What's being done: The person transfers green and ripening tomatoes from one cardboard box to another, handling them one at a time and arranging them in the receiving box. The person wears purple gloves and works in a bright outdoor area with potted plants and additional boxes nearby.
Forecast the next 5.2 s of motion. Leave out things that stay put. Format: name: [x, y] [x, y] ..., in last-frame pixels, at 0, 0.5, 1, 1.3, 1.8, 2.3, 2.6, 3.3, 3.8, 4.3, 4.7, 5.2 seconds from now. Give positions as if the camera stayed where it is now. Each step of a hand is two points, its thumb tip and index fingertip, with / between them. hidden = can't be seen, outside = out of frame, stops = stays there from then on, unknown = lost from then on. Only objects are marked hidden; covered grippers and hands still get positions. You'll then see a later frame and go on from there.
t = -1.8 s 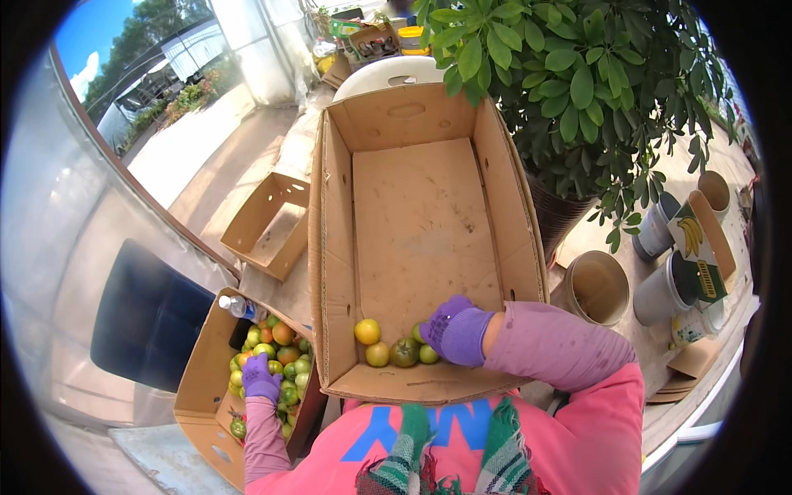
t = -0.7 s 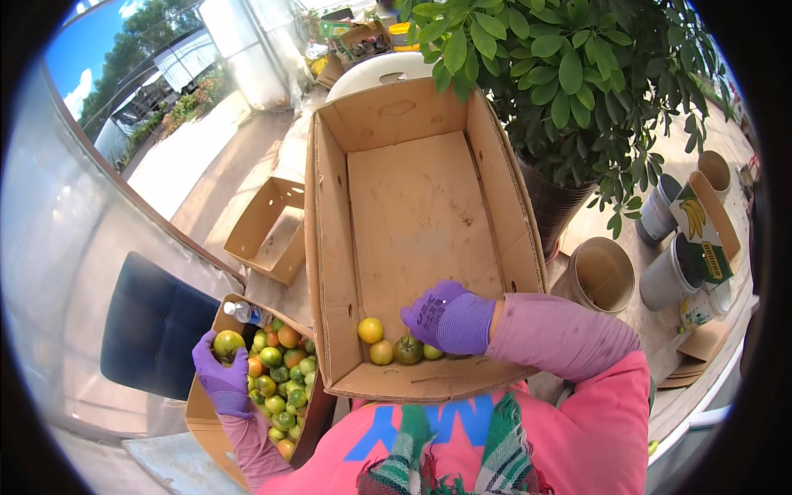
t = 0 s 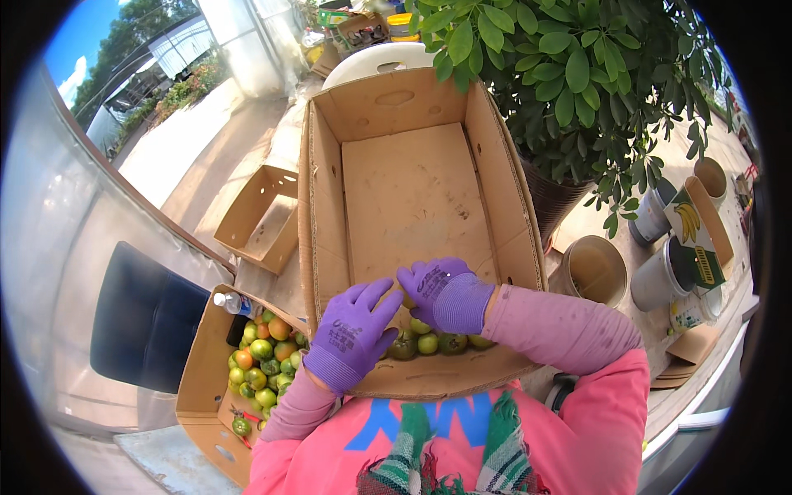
green tomato: [407, 298] hidden hidden hidden hidden hidden hidden hidden [455, 317] stops
small pale green tomato: hidden hidden hidden hidden hidden hidden hidden [273, 359] [353, 300] hidden hidden hidden
left hand: [393, 335]/[402, 297] [399, 350]/[409, 321] [400, 352]/[410, 323] [400, 351]/[409, 323] [350, 324]/[356, 300] [282, 365]/[276, 351] [300, 376]/[298, 354] [282, 372]/[269, 348] [359, 317]/[343, 280] [363, 309]/[355, 272] [362, 310]/[353, 276] [322, 305]/[308, 277]
right hand: [414, 317]/[411, 291] [454, 301]/[450, 286] [477, 319]/[469, 307] [483, 321]/[473, 307] [414, 308]/[404, 301] [412, 303]/[401, 300] [412, 314]/[410, 296] [403, 318]/[401, 298] [352, 312]/[347, 274] [429, 286]/[420, 279] [432, 310]/[420, 304] [406, 294]/[408, 286]

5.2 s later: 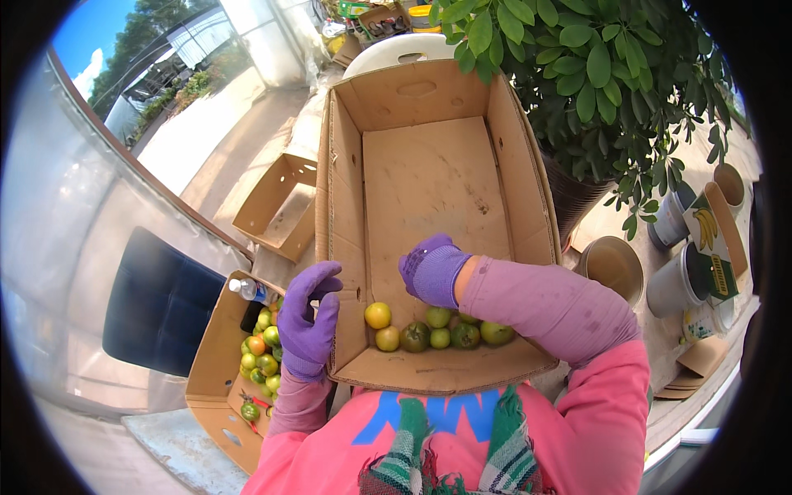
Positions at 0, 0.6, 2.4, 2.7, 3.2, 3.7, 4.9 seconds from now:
large light green tomato: hidden hidden [416, 259] [402, 315] [404, 307] stops
yellow-orange tomato: hidden hidden hidden hidden hidden [275, 338] [368, 295]
left hand: [336, 294]/[323, 265] [292, 345]/[279, 330] [382, 311]/[387, 271] [383, 313]/[386, 276] [336, 306]/[329, 279] [271, 336]/[259, 330] [378, 308]/[357, 266]
right hand: [421, 287]/[424, 279] [417, 293]/[427, 277] [428, 270]/[423, 253] [412, 315]/[402, 302] [416, 310]/[412, 290] [418, 295]/[420, 271] [370, 318]/[363, 281]

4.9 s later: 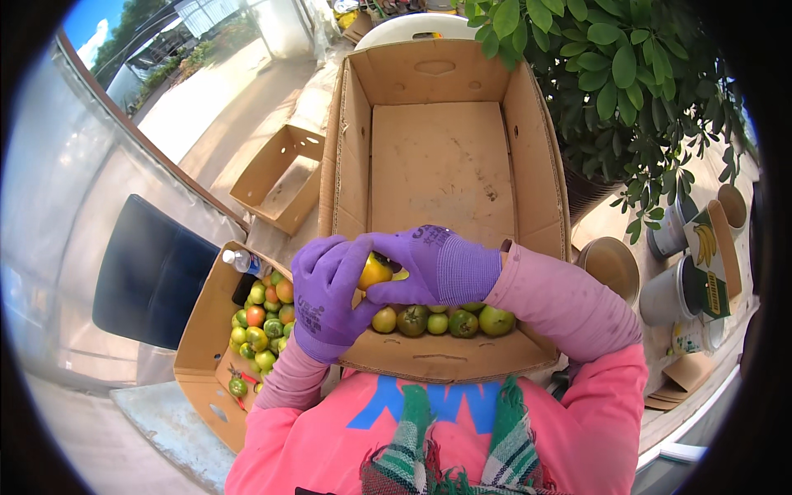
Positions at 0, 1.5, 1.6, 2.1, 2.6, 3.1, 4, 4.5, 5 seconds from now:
yellow-orange tomato: [374, 272] [412, 259] [407, 261] [385, 268] stops
left hand: [382, 286]/[365, 242] [383, 283]/[389, 251] [364, 276]/[361, 244] [302, 314]/[290, 293] [312, 322]/[301, 313] [333, 295]/[306, 254] [383, 278]/[396, 244] [336, 240]/[302, 198] [349, 257]/[328, 198]
right hand: [374, 296]/[368, 257] [419, 263]/[420, 244] [414, 258]/[418, 239] [405, 241]/[416, 222] [412, 249]/[425, 232] [372, 287]/[364, 247] [468, 260]/[462, 256] [421, 264]/[402, 242] [403, 250]/[404, 240]

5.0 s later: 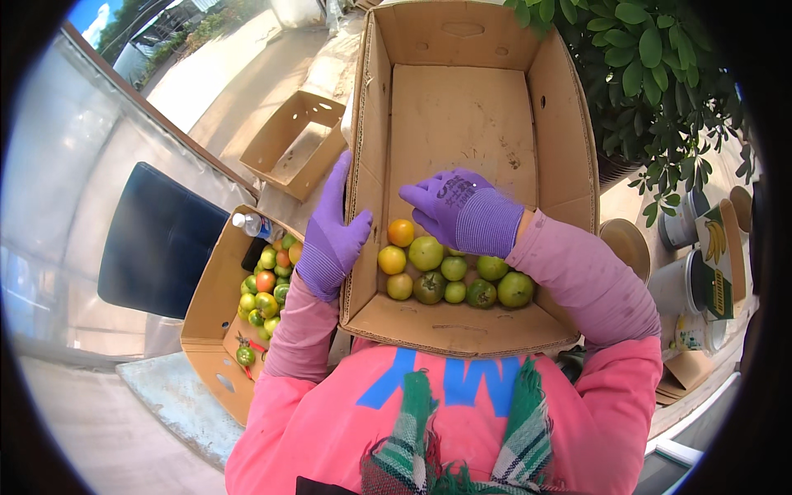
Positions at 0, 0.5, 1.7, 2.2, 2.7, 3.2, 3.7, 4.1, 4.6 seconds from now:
orange-green tomato: hidden hidden [281, 260] [299, 252] [266, 239] [415, 201] hidden hidden hidden
left hand: [368, 215]/[347, 154] [378, 212]/[361, 140] [370, 204]/[346, 163] [299, 256]/[287, 239] [279, 243]/[259, 227] [407, 231]/[407, 172] [415, 240]/[422, 197] [381, 231]/[378, 194] [288, 263]/[278, 249]
right hand: [424, 210]/[425, 200] [442, 207]/[448, 198] [426, 228]/[431, 214] [432, 238]/[423, 223] [423, 204]/[429, 187] [403, 222]/[396, 191] [503, 221]/[497, 212] [480, 228]/[485, 218] [465, 218]/[464, 192]

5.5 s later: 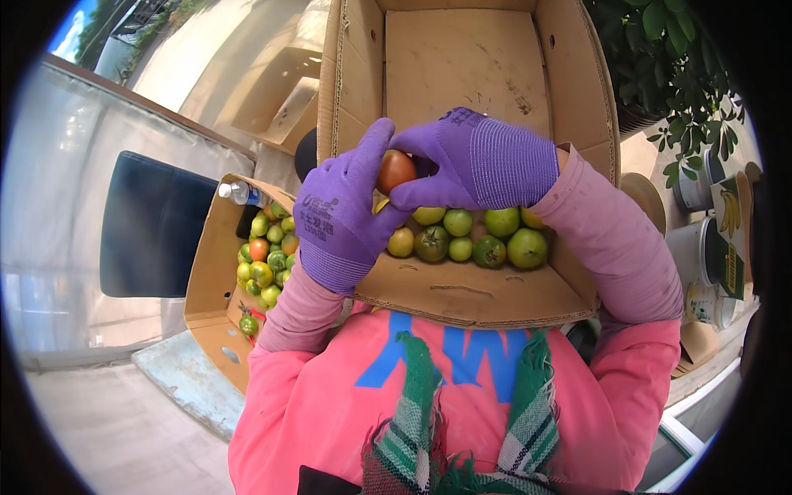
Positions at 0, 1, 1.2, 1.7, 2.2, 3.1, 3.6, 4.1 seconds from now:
small red tomato: [395, 172] [464, 257] stops
bright green tomato: hidden hidden hidden hidden [244, 194] [330, 224] [410, 253] [410, 253]
left hand: [410, 197]/[387, 129] [313, 177]/[306, 144] [252, 198]/[243, 182] [274, 220]/[259, 213] [257, 198]/[235, 187] [383, 219]/[396, 174] [250, 178]/[247, 162] [272, 196]/[263, 193]
right hand: [408, 197]/[411, 162] [471, 207]/[467, 187] [462, 201]/[453, 176] [467, 198]/[455, 172] [422, 168]/[429, 143] [408, 245]/[405, 240] [434, 235]/[424, 211] [420, 201]/[428, 182]

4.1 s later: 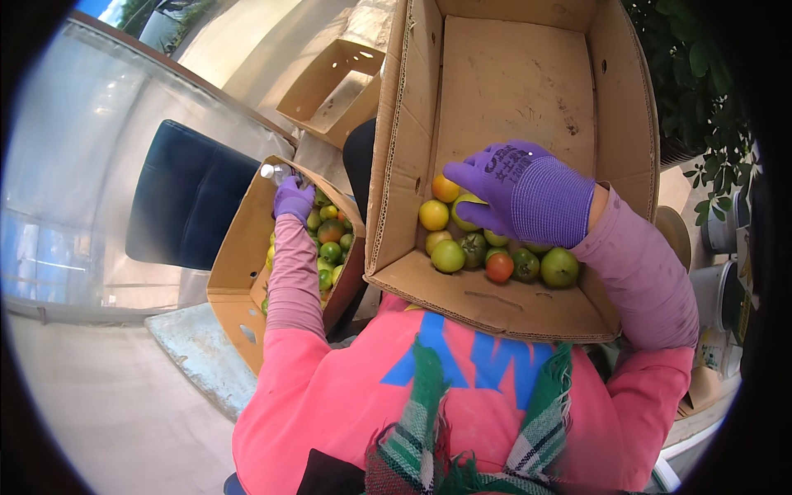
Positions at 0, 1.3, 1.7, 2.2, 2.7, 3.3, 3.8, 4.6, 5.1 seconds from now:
green tomato: hidden [461, 178] [490, 208] [519, 241] stops
large orange-red tomato: hidden hidden hidden [305, 238] hidden hidden [319, 184] [489, 155] [495, 172]
left hand: [311, 184]/[302, 181] [446, 218]/[456, 163] [427, 203]/[443, 155] [435, 193]/[437, 153] [341, 236]/[326, 224] [343, 225]/[326, 216] [273, 183]/[298, 144] [482, 168]/[491, 134] [458, 117]/[460, 57]
right hand: [467, 206]/[477, 188] [460, 208]/[462, 173] [515, 242]/[519, 228] [521, 229]/[517, 198] [524, 220]/[522, 186] [526, 216]/[528, 183] [491, 227]/[487, 143] [526, 157]/[550, 109] [524, 168]/[541, 150]

